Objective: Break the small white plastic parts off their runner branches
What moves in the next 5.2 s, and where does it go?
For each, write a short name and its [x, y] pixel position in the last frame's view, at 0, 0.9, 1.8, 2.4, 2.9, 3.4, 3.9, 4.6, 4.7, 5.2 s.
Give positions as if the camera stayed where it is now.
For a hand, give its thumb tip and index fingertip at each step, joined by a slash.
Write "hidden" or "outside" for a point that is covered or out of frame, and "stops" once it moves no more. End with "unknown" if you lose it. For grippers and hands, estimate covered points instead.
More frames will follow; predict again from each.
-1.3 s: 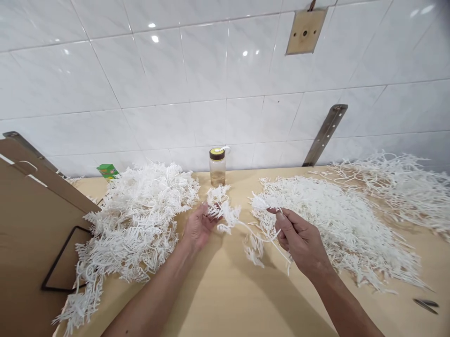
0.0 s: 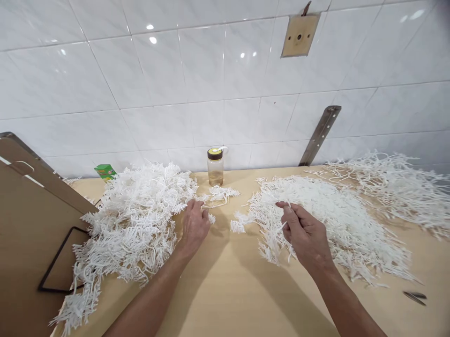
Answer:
white plastic branch with fern-like sprigs: [262, 232] [236, 239] [235, 238] [233, 244] [240, 253] [241, 251] [240, 252] [238, 256] [238, 256] [241, 247]
left hand: [207, 212]/[208, 206] [247, 218]/[246, 224] [228, 209]/[223, 211] [234, 215]/[222, 224] [240, 225]/[233, 231] [235, 227]/[239, 227] [240, 224]/[239, 229] [240, 225]/[241, 228] [241, 223]/[240, 227] [239, 220]/[241, 221]
right hand: [285, 208]/[277, 208] [245, 235]/[236, 219] [273, 245]/[278, 254] [251, 225]/[243, 224] [252, 213]/[247, 215] [253, 217]/[259, 234] [251, 219]/[251, 227] [250, 220]/[248, 225] stops

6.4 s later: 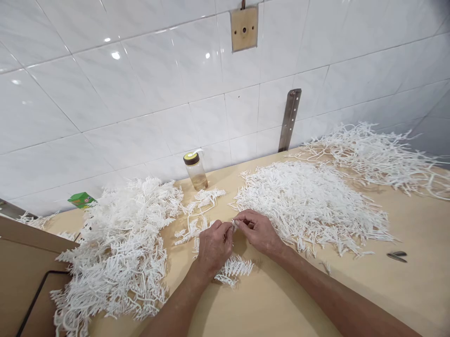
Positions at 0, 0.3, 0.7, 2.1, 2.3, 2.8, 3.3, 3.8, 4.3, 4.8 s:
left hand: [228, 228]/[232, 232] [228, 228]/[231, 231] [228, 229]/[231, 234] [228, 225]/[232, 223] [229, 226]/[233, 224] [230, 228]/[235, 226] [230, 229]/[233, 234] [227, 224]/[231, 229] [228, 224]/[232, 224] [230, 225]/[234, 225]
right hand: [239, 222]/[233, 224] [238, 221]/[234, 225] [240, 221]/[237, 225] [238, 223]/[234, 222] [239, 223]/[235, 224] [239, 223]/[234, 224] [241, 223]/[238, 226] [249, 213]/[248, 215] [237, 221]/[233, 223] [239, 224]/[232, 224]

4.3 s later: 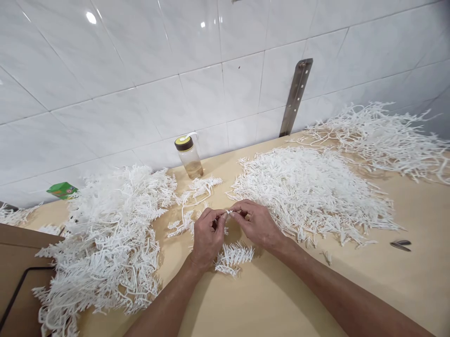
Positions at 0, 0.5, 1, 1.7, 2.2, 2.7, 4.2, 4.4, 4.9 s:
left hand: [224, 216]/[228, 215] [226, 216]/[230, 216] [226, 221]/[230, 224] [224, 214]/[226, 219] [225, 214]/[228, 217] [226, 214]/[227, 215] [226, 213]/[223, 221] [227, 214]/[224, 222] [228, 215]/[228, 223]
right hand: [234, 212]/[229, 214] [236, 214]/[229, 214] [237, 214]/[234, 219] [243, 205]/[240, 202] [234, 211]/[232, 215] [234, 210]/[234, 215] [233, 207]/[237, 219] [230, 211]/[232, 218] [231, 213]/[234, 220]

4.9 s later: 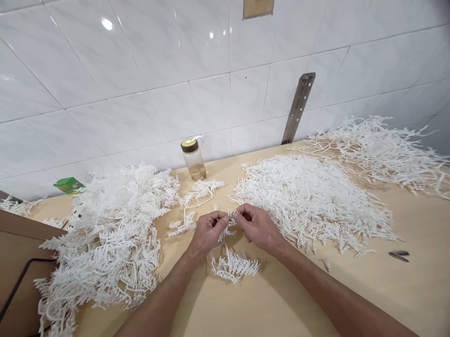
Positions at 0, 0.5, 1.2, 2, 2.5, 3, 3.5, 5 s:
white plastic branch with fern-like sprigs: [229, 250] [230, 253] [233, 256] [234, 258] [227, 253] stops
left hand: [231, 217]/[229, 224] [231, 221]/[231, 227] [228, 224]/[232, 226] [229, 225]/[232, 233] [225, 214]/[224, 222] [228, 218]/[229, 223] [229, 217]/[227, 224] [226, 212]/[225, 221]
right hand: [233, 214]/[236, 221] [233, 218]/[233, 222] [238, 221]/[237, 227] [243, 217]/[241, 219] [250, 194]/[247, 205] [234, 216]/[234, 219] [235, 216]/[236, 221] [235, 213]/[233, 210]

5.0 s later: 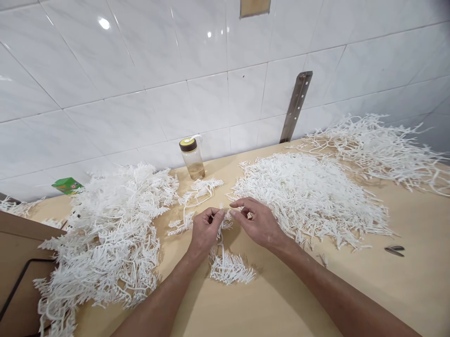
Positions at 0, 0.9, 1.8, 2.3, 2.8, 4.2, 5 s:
left hand: [225, 210]/[223, 219] [220, 208]/[221, 213] [225, 211]/[226, 217] [223, 213]/[221, 220] [229, 219]/[226, 225] [237, 219]/[229, 229] [231, 215]/[229, 220]
right hand: [234, 211]/[232, 208] [238, 208]/[240, 211] [234, 212]/[234, 214] [235, 209]/[235, 214] [235, 209]/[236, 218] [239, 213]/[237, 218] [235, 215]/[232, 216]

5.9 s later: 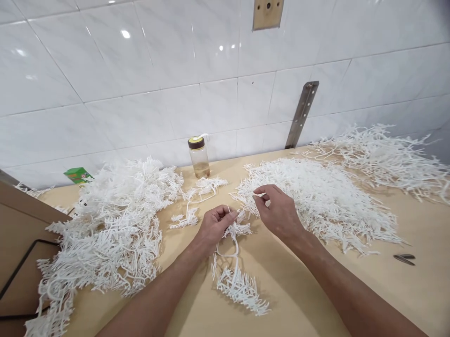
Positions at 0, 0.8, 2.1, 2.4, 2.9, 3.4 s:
left hand: [240, 213]/[236, 219] [234, 209]/[230, 218] [229, 202]/[232, 207] [228, 205]/[231, 210] [233, 213]/[231, 211] [236, 211]/[230, 218]
right hand: [257, 198]/[255, 199] [239, 212]/[236, 213] [232, 218]/[235, 221] [237, 211]/[240, 217] [240, 210]/[241, 215] [238, 215]/[238, 219]

